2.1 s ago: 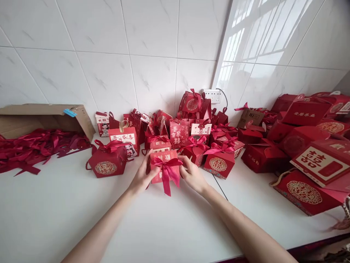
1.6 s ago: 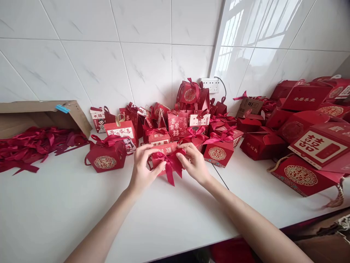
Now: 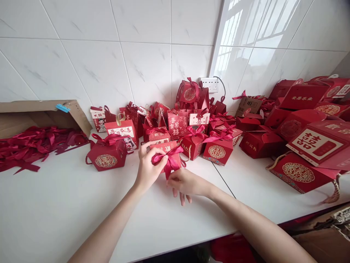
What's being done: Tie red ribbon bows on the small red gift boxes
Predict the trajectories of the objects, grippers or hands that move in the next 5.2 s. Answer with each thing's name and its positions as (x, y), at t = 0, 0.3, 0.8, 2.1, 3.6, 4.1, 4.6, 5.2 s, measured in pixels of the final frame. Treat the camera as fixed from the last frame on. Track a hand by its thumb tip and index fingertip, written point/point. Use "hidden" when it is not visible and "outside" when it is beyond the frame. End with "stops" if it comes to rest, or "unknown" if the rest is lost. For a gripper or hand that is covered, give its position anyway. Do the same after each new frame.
small red gift box with rope handles: (166, 157) (166, 157) (167, 156) (164, 154) (150, 166) (150, 174) (160, 181) (163, 188)
red satin ribbon: (168, 157) (168, 157) (167, 156) (165, 156) (154, 148) (148, 144) (153, 136) (162, 152)
left hand: (164, 155)/(164, 157) (164, 155)/(164, 157) (164, 155)/(164, 156) (161, 153)/(161, 153) (133, 165)/(123, 165) (117, 103)/(120, 110) (135, 101)/(140, 97) (61, 116)/(50, 104)
right hand: (169, 185)/(171, 190) (168, 181)/(170, 186) (165, 181)/(165, 187) (176, 170)/(181, 176) (197, 108)/(197, 118) (175, 99)/(167, 95) (164, 94)/(153, 89) (275, 85)/(265, 75)

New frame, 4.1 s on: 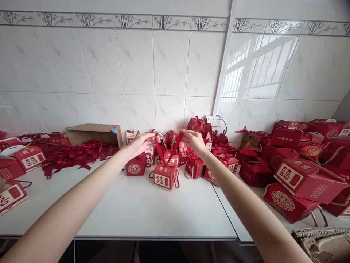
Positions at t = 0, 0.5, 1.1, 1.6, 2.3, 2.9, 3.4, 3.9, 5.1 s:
small red gift box with rope handles: (165, 176) (171, 181) (173, 178) (174, 221) (175, 231) (174, 234) (179, 224) stops
red satin ribbon: (167, 157) (170, 153) (175, 160) (182, 209) (185, 218) (186, 228) (178, 221) (181, 222) (181, 217)
left hand: (155, 134)/(156, 137) (164, 135)/(166, 132) (137, 139)/(136, 135) (170, 201)/(161, 202) (173, 212)/(167, 213) (181, 241)/(169, 223) (176, 212)/(176, 208) (172, 200)/(174, 207) (172, 198)/(172, 202)
right hand: (184, 134)/(180, 132) (178, 132)/(173, 128) (228, 135)/(223, 131) (187, 190)/(184, 191) (179, 207)/(172, 209) (178, 217)/(175, 219) (188, 210)/(187, 210) (181, 208)/(183, 211) (184, 210)/(189, 210)

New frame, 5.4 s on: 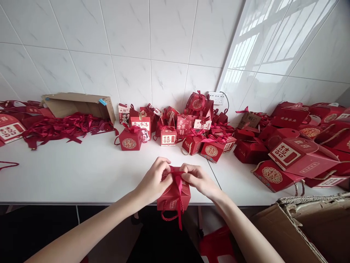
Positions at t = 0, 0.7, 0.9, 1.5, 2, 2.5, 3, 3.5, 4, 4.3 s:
red satin ribbon: (178, 181) (172, 160) (169, 159) (163, 142) (167, 134) (185, 121) (186, 125) (185, 128) (182, 130) (181, 130)
left hand: (169, 173)/(170, 175) (160, 153)/(155, 162) (155, 146)/(149, 153) (164, 124)/(161, 133) (172, 118)/(172, 127) (178, 128)/(180, 126) (174, 138)/(185, 126) (186, 140)/(193, 133) (182, 133)/(184, 136) (180, 128)/(181, 128)
right hand: (180, 175)/(188, 180) (188, 168)/(191, 172) (196, 164)/(195, 168) (194, 131)/(196, 140) (187, 125)/(186, 133) (188, 126)/(191, 131) (188, 130)/(192, 130) (184, 129)/(188, 131) (179, 128)/(179, 126) (184, 131)/(187, 133)

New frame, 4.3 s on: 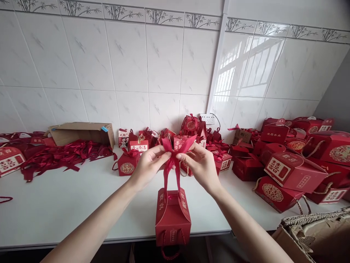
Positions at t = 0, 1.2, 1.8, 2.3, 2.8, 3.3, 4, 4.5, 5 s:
small red gift box with rope handles: (173, 217) (172, 217) (173, 217) (173, 215) (174, 214) (180, 216) (179, 214) stops
red satin ribbon: (174, 155) (174, 163) (177, 166) (173, 191) (175, 200) (179, 203) (179, 203) (178, 205) (177, 200)
left hand: (173, 153)/(175, 152) (172, 160)/(178, 161) (163, 167)/(164, 165) (136, 184)/(132, 193) (128, 197)/(122, 207) (125, 210)/(117, 206) (165, 203)/(158, 216) (163, 205)/(150, 216) (165, 193)/(154, 205)
right hand: (176, 155)/(180, 157) (177, 168)/(173, 159) (194, 157)/(201, 151) (219, 179)/(228, 176) (226, 196)/(234, 191) (223, 204)/(227, 197) (190, 203)/(197, 212) (193, 203)/(200, 212) (186, 197)/(185, 204)

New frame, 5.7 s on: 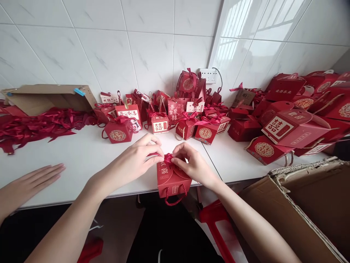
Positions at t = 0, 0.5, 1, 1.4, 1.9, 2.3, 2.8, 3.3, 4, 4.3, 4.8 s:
left hand: (163, 158)/(162, 162) (171, 148)/(169, 151) (164, 159)/(166, 163) (171, 161)/(172, 164) (171, 156)/(175, 166) (168, 155)/(173, 165) (157, 160)/(157, 168) (161, 173)/(159, 180) (164, 166)/(159, 176) (163, 166)/(156, 177) (160, 167)/(153, 178)
right hand: (172, 159)/(173, 156) (170, 160)/(178, 151) (175, 161)/(178, 158) (175, 160)/(178, 159) (178, 162)/(178, 163) (177, 165)/(175, 167) (194, 162)/(186, 165) (176, 163)/(189, 175) (177, 160)/(183, 171) (178, 161)/(183, 171) (182, 161)/(187, 170)

